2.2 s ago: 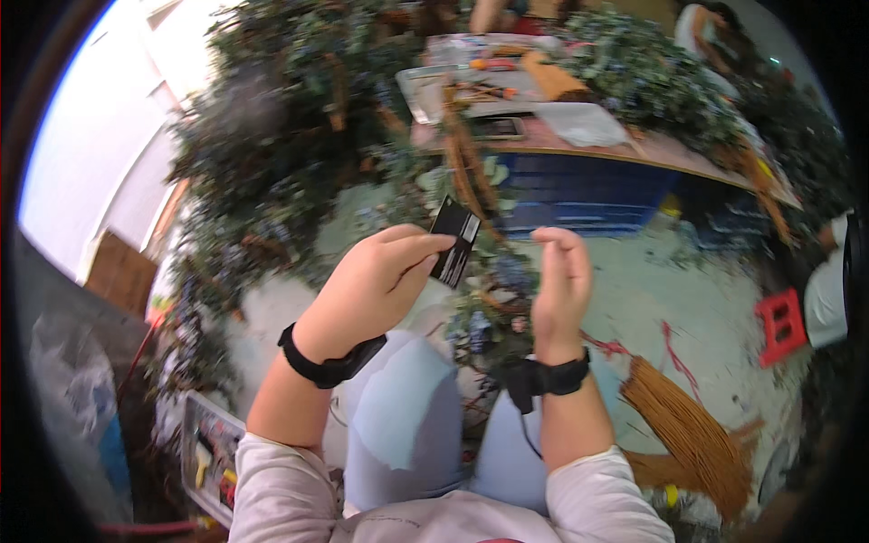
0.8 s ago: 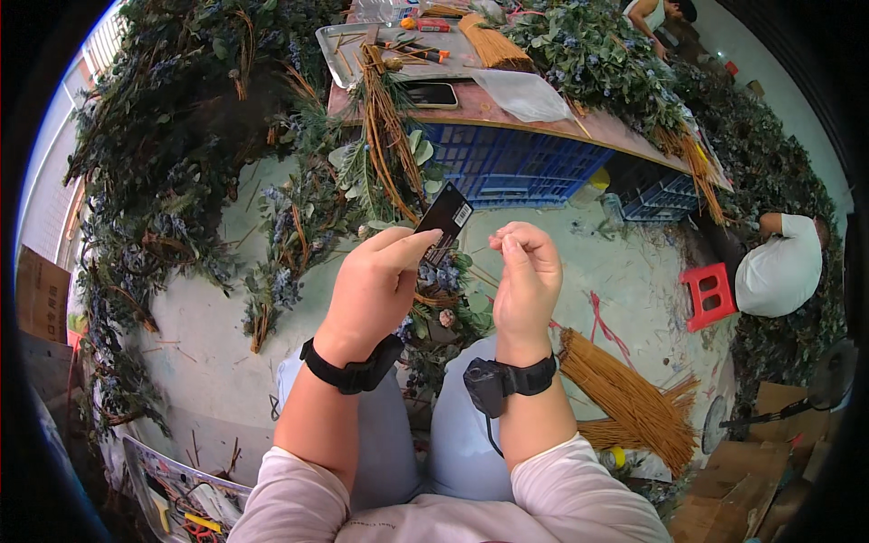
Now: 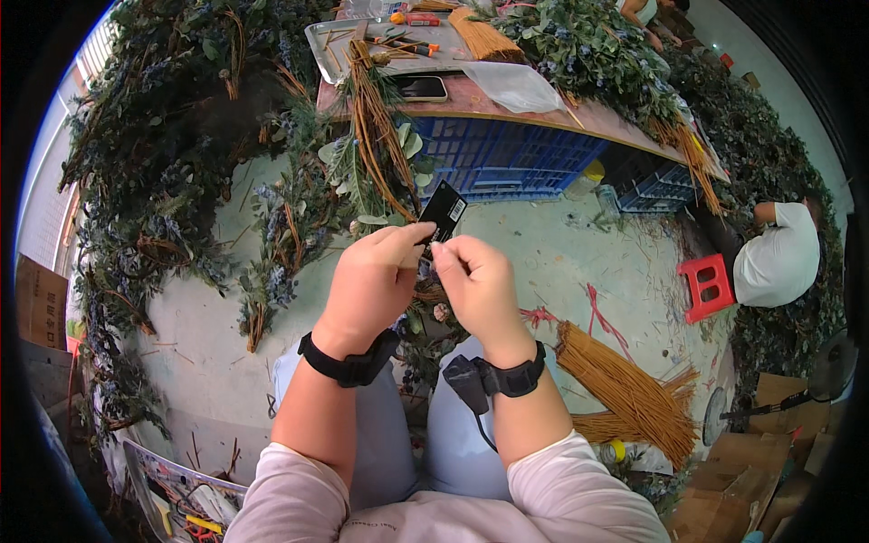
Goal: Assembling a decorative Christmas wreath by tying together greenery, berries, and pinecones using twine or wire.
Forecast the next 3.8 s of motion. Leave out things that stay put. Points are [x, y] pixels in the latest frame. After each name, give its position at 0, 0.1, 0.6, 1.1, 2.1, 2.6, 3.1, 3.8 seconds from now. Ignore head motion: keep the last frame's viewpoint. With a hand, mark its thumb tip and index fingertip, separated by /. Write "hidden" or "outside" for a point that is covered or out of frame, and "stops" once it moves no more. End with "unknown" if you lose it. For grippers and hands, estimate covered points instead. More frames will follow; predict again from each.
black card tag: [441, 214] [434, 218] [421, 245] [425, 238] [428, 238] [439, 242] hidden hidden
left hand: [413, 254]/[431, 232] [408, 247]/[422, 221] [389, 244]/[393, 228] [387, 237]/[395, 227] [395, 241]/[400, 231] [431, 274]/[437, 257] [421, 256]/[420, 254] [405, 248]/[404, 247]
right hand: [436, 251]/[439, 261] [445, 247]/[443, 261] [476, 228]/[460, 270] [454, 237]/[456, 285] [454, 237]/[454, 281] [462, 231]/[454, 264] [410, 267]/[414, 285] [454, 231]/[446, 238]

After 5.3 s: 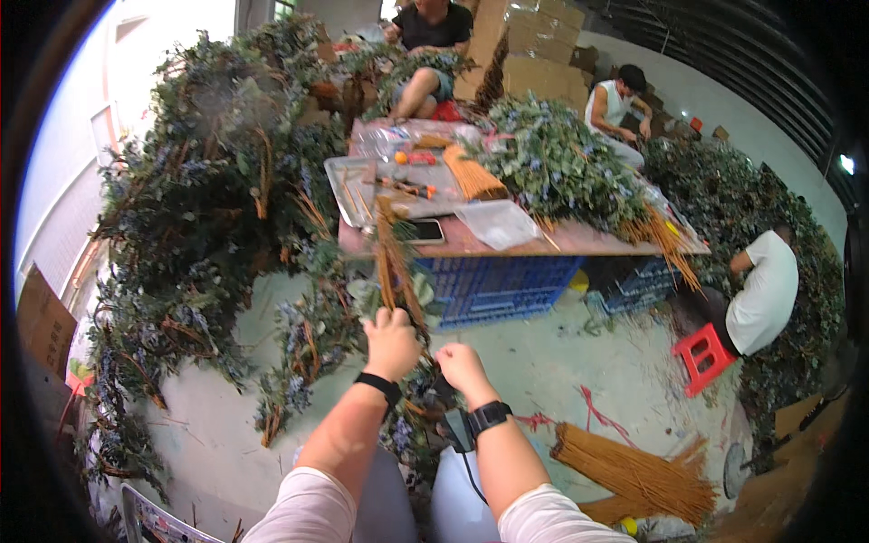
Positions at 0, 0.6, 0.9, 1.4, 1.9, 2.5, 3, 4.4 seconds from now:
twig swag with greenery and berries: [411, 334] [443, 339] [439, 337] [438, 338] [433, 339] [429, 343] [431, 337] [446, 338]
left hand: [411, 340]/[409, 335] [440, 361]/[438, 353] [438, 359]/[439, 349] [440, 356]/[442, 347] [433, 356]/[429, 351] [435, 355]/[428, 356] [436, 347]/[433, 346] [442, 349]/[438, 347]
right hand: [436, 353]/[437, 357] [452, 371]/[453, 370] [447, 370]/[448, 368] [448, 365]/[448, 365] [436, 363]/[439, 366] [438, 357]/[435, 359] [433, 349]/[427, 352] [451, 343]/[449, 345]

